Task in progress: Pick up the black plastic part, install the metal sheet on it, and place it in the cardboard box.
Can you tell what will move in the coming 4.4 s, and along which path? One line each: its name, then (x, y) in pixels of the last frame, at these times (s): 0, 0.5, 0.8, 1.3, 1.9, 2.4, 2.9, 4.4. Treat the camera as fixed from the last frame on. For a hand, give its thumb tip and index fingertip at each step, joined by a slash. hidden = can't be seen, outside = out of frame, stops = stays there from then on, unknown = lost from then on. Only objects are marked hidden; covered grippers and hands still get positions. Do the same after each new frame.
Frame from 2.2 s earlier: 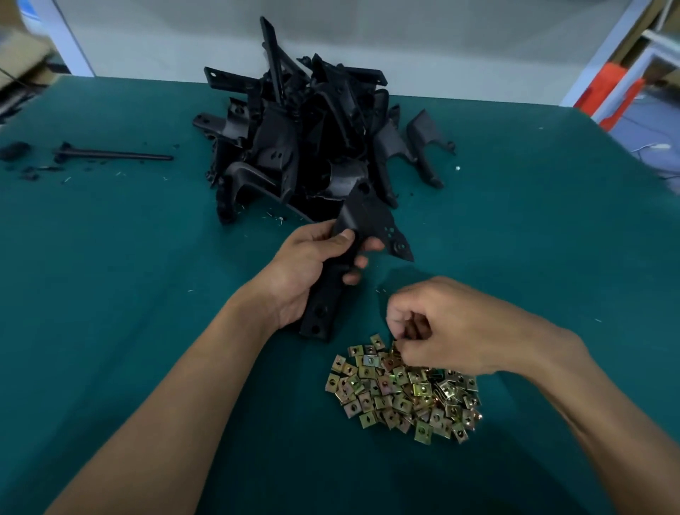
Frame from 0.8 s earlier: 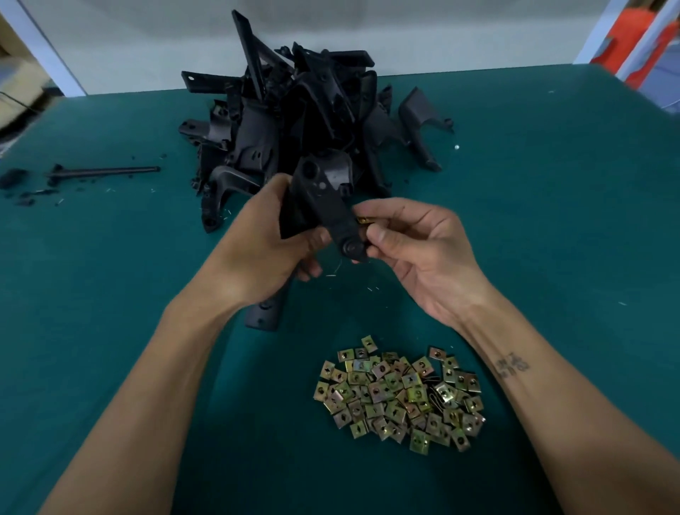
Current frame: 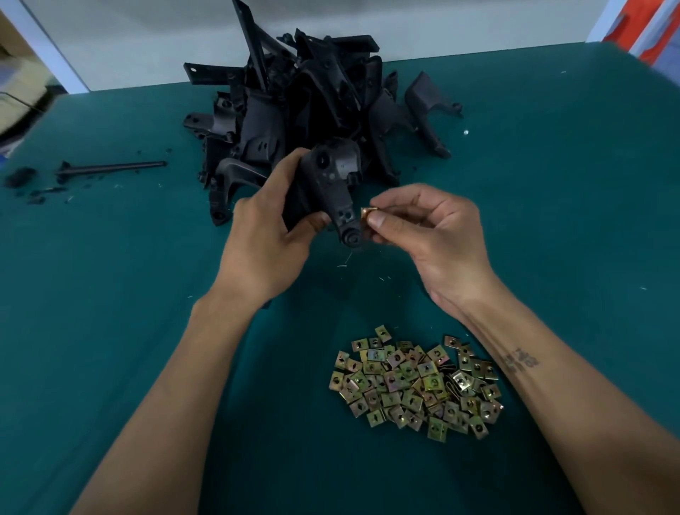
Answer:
black plastic bracket: (319, 193) (320, 192) (320, 192) (324, 194) (320, 195) (313, 194) (297, 190) (352, 216)
brass metal clip: (369, 212) (365, 216) (364, 213) (366, 213) (359, 216) (341, 222) (335, 201) (379, 252)
brass metal clip: (382, 333) (382, 333) (382, 333) (382, 333) (382, 333) (382, 333) (382, 333) (414, 182)
left hand: (320, 210)/(305, 147) (324, 211)/(310, 155) (323, 211)/(309, 155) (327, 212)/(312, 156) (324, 212)/(309, 157) (319, 213)/(306, 161) (311, 205)/(295, 156) (348, 237)/(356, 184)
right hand: (369, 221)/(374, 206) (368, 216)/(370, 203) (365, 215)/(371, 202) (364, 219)/(376, 211) (364, 222)/(369, 216) (358, 230)/(351, 227) (383, 337)/(370, 323) (405, 193)/(406, 186)

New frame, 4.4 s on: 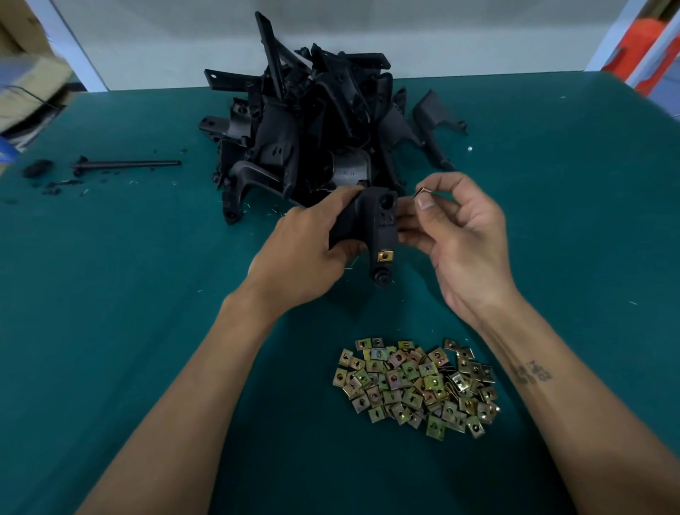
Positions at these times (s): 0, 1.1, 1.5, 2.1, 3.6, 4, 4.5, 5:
black plastic bracket: (361, 221) (359, 219) (357, 219) (360, 221) (341, 207) (382, 189) outside hidden
brass metal clip: (386, 256) (381, 251) (381, 249) (385, 253) (371, 233) (533, 313) outside hidden
brass metal clip: (423, 191) (410, 205) (396, 207) (397, 216) (364, 195) (415, 183) outside hidden
left hand: (356, 240)/(366, 191) (358, 237)/(364, 189) (357, 237)/(363, 188) (358, 238)/(364, 187) (345, 223)/(339, 165) (384, 211)/(394, 142) outside outside
right hand: (414, 200)/(415, 194) (406, 211)/(406, 199) (399, 211)/(391, 202) (401, 213)/(402, 214) (361, 235)/(377, 185) (417, 206)/(434, 168) outside outside

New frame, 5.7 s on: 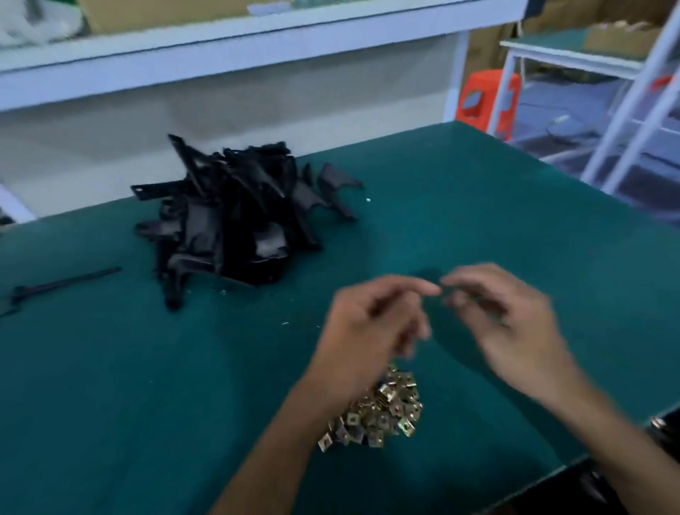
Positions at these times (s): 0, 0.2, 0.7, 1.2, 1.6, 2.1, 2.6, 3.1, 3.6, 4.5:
black plastic bracket: (335, 185) (335, 185) (348, 173) (227, 293) (241, 305) (257, 320) (264, 317) (255, 312) stops
brass metal clip: hidden hidden hidden hidden hidden hidden (336, 316) (297, 283) (293, 283) (300, 278)
left hand: (411, 296)/(434, 296) (267, 285)/(286, 282) (251, 288)/(263, 282) (220, 269)/(271, 264) (241, 281)/(251, 287) (269, 294)/(263, 312) (275, 294)/(273, 310) (267, 285)/(278, 298) (267, 284)/(271, 291) (266, 287)/(270, 295)
right hand: (456, 292)/(441, 289) (369, 255)/(357, 244) (361, 185)/(363, 196) (261, 357)/(250, 332) (337, 311)/(338, 319) (344, 382)/(327, 376) (341, 324)/(332, 309) (300, 285)/(290, 275) (298, 292)/(295, 277) (304, 284)/(302, 267)

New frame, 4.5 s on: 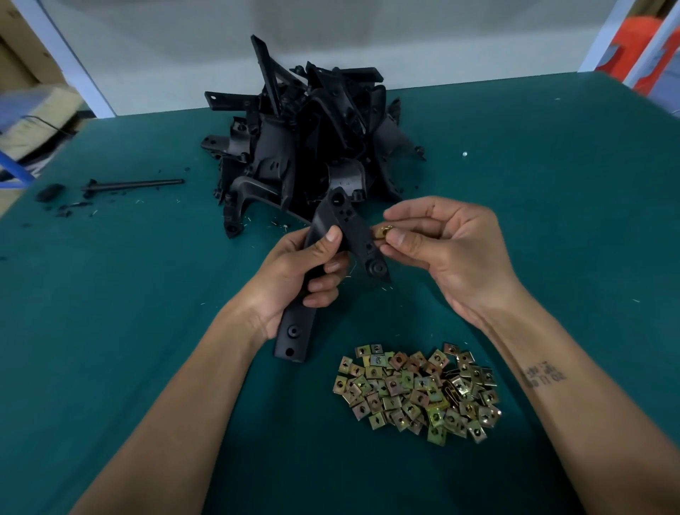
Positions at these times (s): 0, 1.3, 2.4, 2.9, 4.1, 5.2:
brass metal clip: (384, 230) (377, 246) (363, 240) (375, 249) (369, 238) (365, 243)
left hand: (340, 232)/(341, 242) (338, 237)/(339, 252) (327, 230)/(327, 252) (338, 231)/(339, 255) (335, 230)/(331, 252) (333, 235)/(335, 260)
right hand: (388, 238)/(389, 217) (381, 250)/(389, 243) (366, 248)/(378, 244) (378, 262)/(395, 257) (377, 236)/(379, 249) (369, 240)/(374, 252)

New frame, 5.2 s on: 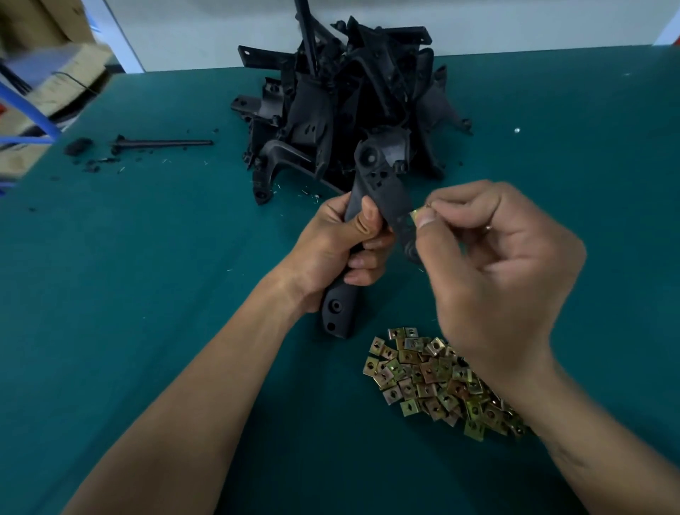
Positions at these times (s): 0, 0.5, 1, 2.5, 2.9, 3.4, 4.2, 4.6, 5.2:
black plastic bracket: (361, 221) (331, 204) (341, 205) (374, 237) (380, 243) stops
brass metal clip: (418, 216) (371, 178) (382, 172) (431, 238) (436, 250) (439, 250) (442, 255) (444, 263) (442, 254)
brass metal clip: hidden hidden hidden (458, 187) (443, 199) (439, 202) (445, 203) stops
left hand: (380, 205)/(379, 233) (342, 164)/(356, 205) (337, 159)/(366, 195) (397, 200)/(407, 227) (405, 212)/(419, 243) (407, 215)/(413, 245) (408, 219)/(421, 242) (416, 227)/(421, 261) (407, 222)/(412, 259)
right hand: (422, 213)/(428, 226) (358, 267)/(380, 181) (435, 292)/(446, 302) (458, 205)/(463, 193) (441, 210)/(456, 184) (447, 210)/(459, 180) (457, 205)/(461, 188) (461, 208)/(471, 193) (451, 209)/(467, 199)

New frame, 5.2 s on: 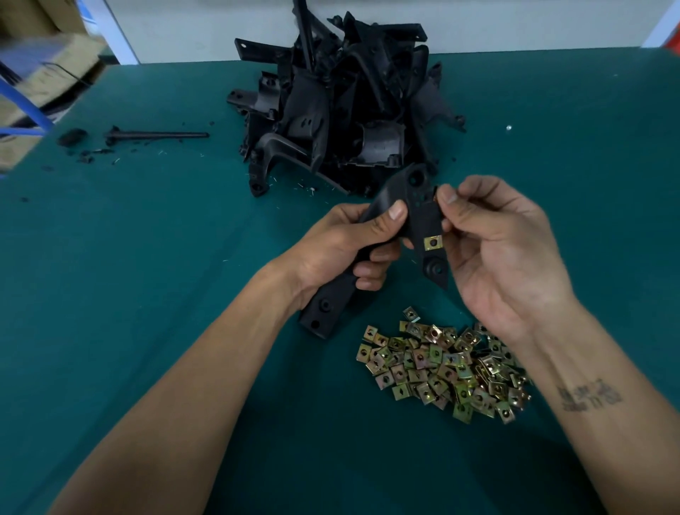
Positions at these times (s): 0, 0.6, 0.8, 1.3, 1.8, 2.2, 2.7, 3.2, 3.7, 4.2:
black plastic bracket: (376, 236) (378, 236) (378, 236) (377, 236) (371, 233) (370, 231) (369, 231) (365, 234) (351, 211) (403, 141)
brass metal clip: (433, 243) (434, 242) (434, 243) (432, 243) (429, 237) (428, 237) (425, 236) (420, 239) (371, 150) (455, 97)
brass metal clip: (437, 193) (436, 191) (434, 194) (433, 194) (426, 186) (424, 186) (417, 186) (402, 193) (334, 133) (413, 62)
left hand: (401, 212)/(405, 249) (403, 211)/(406, 248) (401, 211)/(405, 247) (406, 208)/(408, 244) (402, 205)/(390, 242) (401, 205)/(389, 243) (397, 207)/(391, 242) (392, 209)/(384, 246) (339, 154)/(377, 187) (399, 181)/(431, 169)
right hand: (443, 199)/(458, 190) (439, 192)/(448, 182) (441, 191)/(444, 185) (435, 195)/(441, 194) (396, 231)/(434, 191) (393, 234)/(439, 196) (393, 236)/(427, 194) (389, 238)/(413, 196) (420, 205)/(424, 191) (409, 209)/(403, 192)

